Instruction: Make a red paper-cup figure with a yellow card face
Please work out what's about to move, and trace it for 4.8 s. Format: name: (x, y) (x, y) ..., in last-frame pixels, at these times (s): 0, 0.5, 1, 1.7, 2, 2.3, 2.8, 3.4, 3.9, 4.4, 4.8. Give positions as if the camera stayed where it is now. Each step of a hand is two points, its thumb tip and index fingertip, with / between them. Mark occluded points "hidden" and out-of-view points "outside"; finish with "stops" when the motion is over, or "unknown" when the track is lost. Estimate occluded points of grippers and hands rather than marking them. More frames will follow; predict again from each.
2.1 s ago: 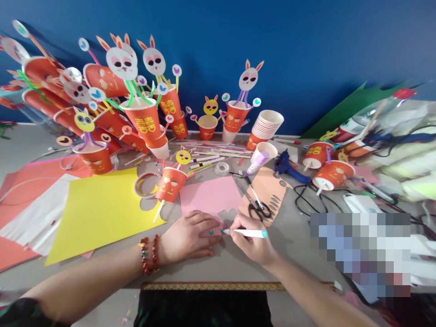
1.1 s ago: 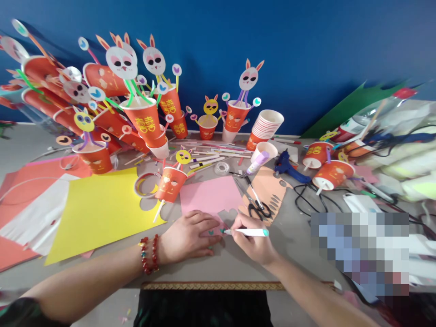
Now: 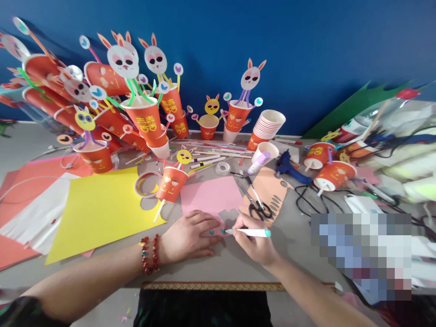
white marker with teal end: (249, 233) (250, 231) (259, 229) (262, 253) (260, 257) (268, 261) (253, 258) outside (229, 179) (211, 153) (211, 153)
small teal marker cap: hidden hidden (209, 244) (207, 240) (214, 247) (233, 255) (214, 254) hidden hidden hidden hidden
left hand: (216, 255)/(222, 238) (216, 255)/(223, 237) (216, 256)/(225, 236) (222, 254)/(220, 244) (230, 265)/(227, 251) (245, 271)/(239, 251) (227, 253)/(221, 253) outside (220, 181)/(209, 181) (214, 222)/(216, 213) (198, 250)/(207, 223)
right hand: (235, 228)/(238, 237) (236, 226)/(239, 235) (243, 221)/(243, 229) (247, 252)/(241, 256) (245, 255)/(240, 261) (251, 263)/(244, 266) (262, 275)/(247, 256) outside (266, 210)/(259, 191) (252, 242)/(246, 242) (242, 248)/(230, 238)

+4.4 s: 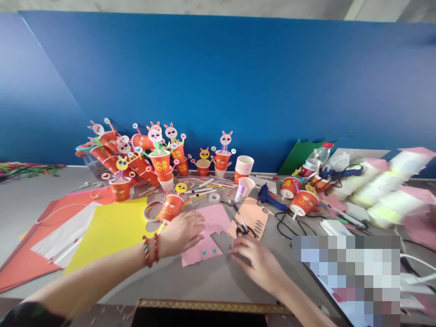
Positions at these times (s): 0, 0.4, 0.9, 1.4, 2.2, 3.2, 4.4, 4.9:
pink card sheet: (205, 233) (205, 233) (205, 233) (204, 226) (195, 219) (205, 224) (188, 215) (189, 217)
black-handled scissors: (242, 224) (242, 224) (242, 224) (242, 224) (240, 228) (242, 228) (222, 249) (221, 244)
left hand: (204, 235)/(206, 230) (190, 266)/(199, 240) (191, 252)/(199, 243) (194, 249)/(200, 240) (197, 222)/(199, 225) (201, 225)/(204, 239) (196, 222)/(200, 232) (200, 228)/(203, 235)
right hand: (236, 255)/(231, 256) (229, 265)/(219, 255) (228, 254)/(222, 235) (231, 244)/(225, 244) (245, 226)/(240, 226) (247, 232)/(249, 234) (218, 245)/(221, 262) (217, 239)/(218, 258)

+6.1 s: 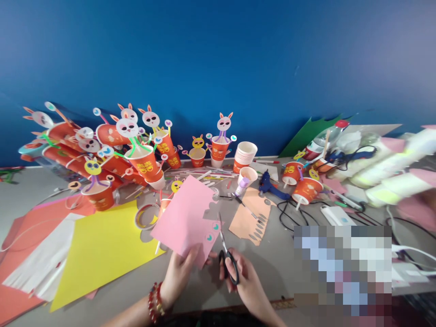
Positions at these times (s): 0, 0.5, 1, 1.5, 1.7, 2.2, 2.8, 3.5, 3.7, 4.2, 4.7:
pink card sheet: (185, 219) (185, 219) (185, 219) (185, 219) (186, 219) (185, 218) (186, 218) (187, 219) (188, 219) (192, 218) (195, 218)
black-handled scissors: (225, 253) (226, 253) (228, 255) (229, 255) (230, 256) (232, 258) (234, 259) (235, 262) stops
left hand: (204, 244)/(207, 249) (203, 244)/(209, 251) (200, 243)/(207, 248) (199, 242)/(206, 246) (197, 241)/(204, 247) (198, 242)/(205, 251) (197, 241)/(201, 256) (195, 241)/(199, 258) (194, 241)/(198, 259) (194, 240)/(197, 256) (193, 238)/(198, 249)
right hand: (222, 255)/(223, 267) (224, 256)/(224, 269) (225, 257)/(230, 270) (226, 259)/(230, 271) (229, 260)/(233, 272) (232, 263)/(236, 274) (235, 266)/(242, 280) (238, 271)/(246, 284) (238, 270)/(248, 283) (240, 273)/(251, 280) (240, 270)/(251, 277)

